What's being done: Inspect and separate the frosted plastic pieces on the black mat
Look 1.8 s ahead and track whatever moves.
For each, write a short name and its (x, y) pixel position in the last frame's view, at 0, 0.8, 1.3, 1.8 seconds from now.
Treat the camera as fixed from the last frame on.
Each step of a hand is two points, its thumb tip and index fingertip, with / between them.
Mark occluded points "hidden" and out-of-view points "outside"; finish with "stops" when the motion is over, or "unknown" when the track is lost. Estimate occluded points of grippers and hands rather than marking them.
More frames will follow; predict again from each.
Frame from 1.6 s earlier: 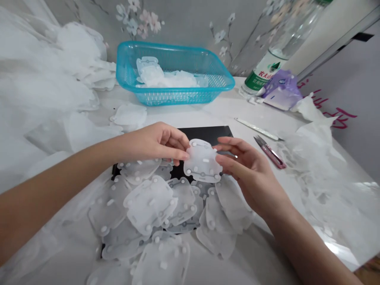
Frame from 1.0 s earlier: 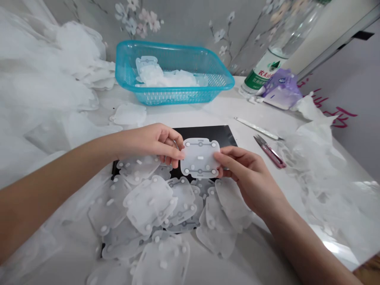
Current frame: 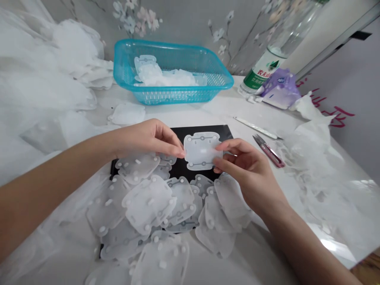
frosted plastic piece: (202, 150) (171, 63) hidden hidden
frosted plastic piece: (179, 200) (179, 200) (179, 200) (203, 158)
frosted plastic piece: (148, 203) (148, 203) (148, 203) (174, 175)
left hand: (183, 157)/(179, 159) (144, 80)/(148, 66) (166, 116)/(168, 117) (183, 162)/(181, 162)
right hand: (215, 160)/(218, 151) (209, 159)/(210, 155) (192, 190)/(188, 191) (217, 150)/(221, 154)

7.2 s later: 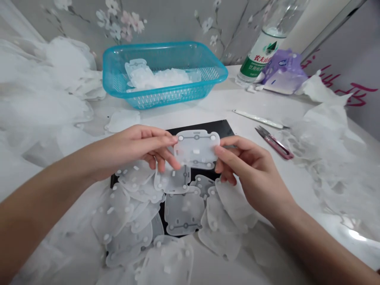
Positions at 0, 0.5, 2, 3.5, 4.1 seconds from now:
frosted plastic piece: (172, 177) (172, 177) (172, 177) (193, 160) (195, 157)
left hand: (179, 143)/(177, 157) (178, 159)/(183, 138) (130, 77)/(138, 69) (182, 148)/(184, 162) (179, 161)/(187, 151)
right hand: (215, 147)/(214, 151) (213, 152)/(215, 142) (188, 193)/(177, 184) (217, 149)/(208, 163) (208, 158)/(212, 141)

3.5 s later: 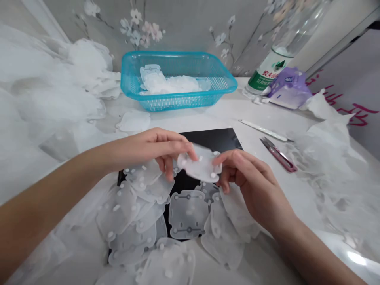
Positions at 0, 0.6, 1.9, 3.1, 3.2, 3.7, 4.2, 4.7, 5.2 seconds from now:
frosted plastic piece: (189, 214) (189, 214) (189, 214) (204, 173) (202, 174) (204, 169) (192, 157) hidden hidden
frosted plastic piece: (208, 192) (208, 192) (208, 192) (208, 192) (208, 192) (208, 192) (208, 192) (208, 192) (198, 177)
left hand: (194, 150)/(194, 165) (190, 163)/(196, 154) (189, 162)/(185, 166) (191, 177)/(193, 177) (190, 179)/(190, 184) (188, 162)/(194, 164) (186, 150)/(185, 147) (155, 87)/(160, 86) (169, 129)/(170, 89)
right hand: (227, 155)/(217, 168) (217, 163)/(222, 147) (216, 158)/(216, 163) (207, 172)/(217, 178) (210, 166)/(215, 175) (224, 158)/(214, 176) (210, 168)/(211, 145) (207, 196)/(192, 180) (209, 171)/(213, 175)

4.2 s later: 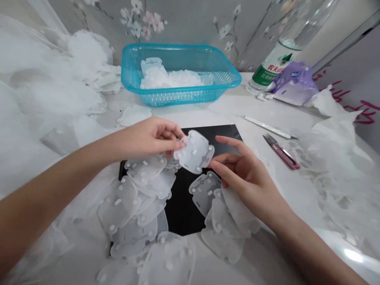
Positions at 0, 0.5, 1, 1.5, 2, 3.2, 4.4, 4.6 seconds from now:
frosted plastic piece: (205, 193) (205, 193) (199, 172) (203, 158) (198, 149) hidden hidden hidden
frosted plastic piece: hidden (168, 151) (168, 151) hidden hidden (175, 143) (200, 160) (194, 159)
left hand: (187, 145)/(186, 142) (156, 79)/(161, 78) (170, 123)/(171, 82) (191, 161)/(184, 167) (190, 145)/(195, 131) (180, 149)/(171, 147) (189, 163)/(188, 164) (185, 159)/(177, 163)
right hand: (212, 163)/(213, 141) (208, 192)/(193, 176) (210, 167)/(214, 170) (220, 154)/(223, 155) (215, 160)/(221, 164) (203, 174)/(199, 163) (215, 162)/(224, 165) (216, 157)/(222, 159)

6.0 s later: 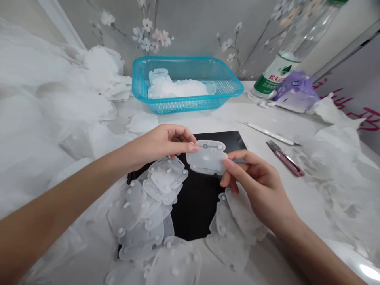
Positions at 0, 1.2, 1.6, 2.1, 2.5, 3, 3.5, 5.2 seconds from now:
frosted plastic piece: (207, 158) (184, 50) (171, 77) (171, 77) hidden hidden hidden hidden
frosted plastic piece: (142, 123) (142, 123) (142, 123) (142, 130) (200, 168) (182, 173) (201, 156) hidden
frosted plastic piece: hidden (159, 142) (159, 142) (159, 142) (159, 142) (159, 142) (159, 142) (166, 148)
left hand: (204, 151)/(196, 151) (170, 84)/(170, 88) (150, 116)/(139, 115) (153, 127)/(150, 127) (195, 158)/(198, 158) (194, 168)/(190, 169) (196, 152)/(199, 151) (163, 148)/(158, 138)
right hand: (224, 160)/(222, 164) (222, 167)/(218, 164) (222, 168)/(217, 167) (222, 167)/(217, 168) (219, 170)/(215, 180) (217, 168)/(208, 169) (216, 168)/(208, 159) (211, 169)/(208, 176)

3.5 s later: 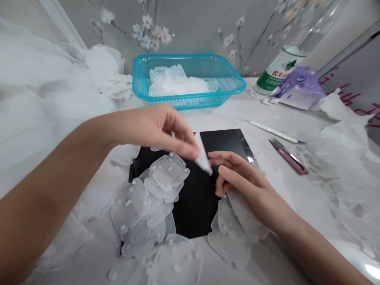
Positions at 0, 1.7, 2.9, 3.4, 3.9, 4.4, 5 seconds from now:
frosted plastic piece: (158, 148) (167, 146) (203, 170) (203, 171) (204, 170) (205, 173) (216, 162)
frosted plastic piece: hidden (164, 138) (210, 144) (203, 140) (189, 129) (193, 142) (207, 151)
left hand: (197, 150)/(199, 149) (164, 146)/(159, 137) (199, 153)/(202, 152) (194, 140)/(189, 137) (197, 132)/(196, 126) (189, 151)/(187, 145) (199, 157)/(202, 143)
right hand: (217, 166)/(209, 157) (212, 167)/(209, 174) (209, 175)/(209, 165) (213, 168)/(213, 166) (214, 168)/(214, 168) (215, 168)/(217, 170) (219, 164)/(220, 161)

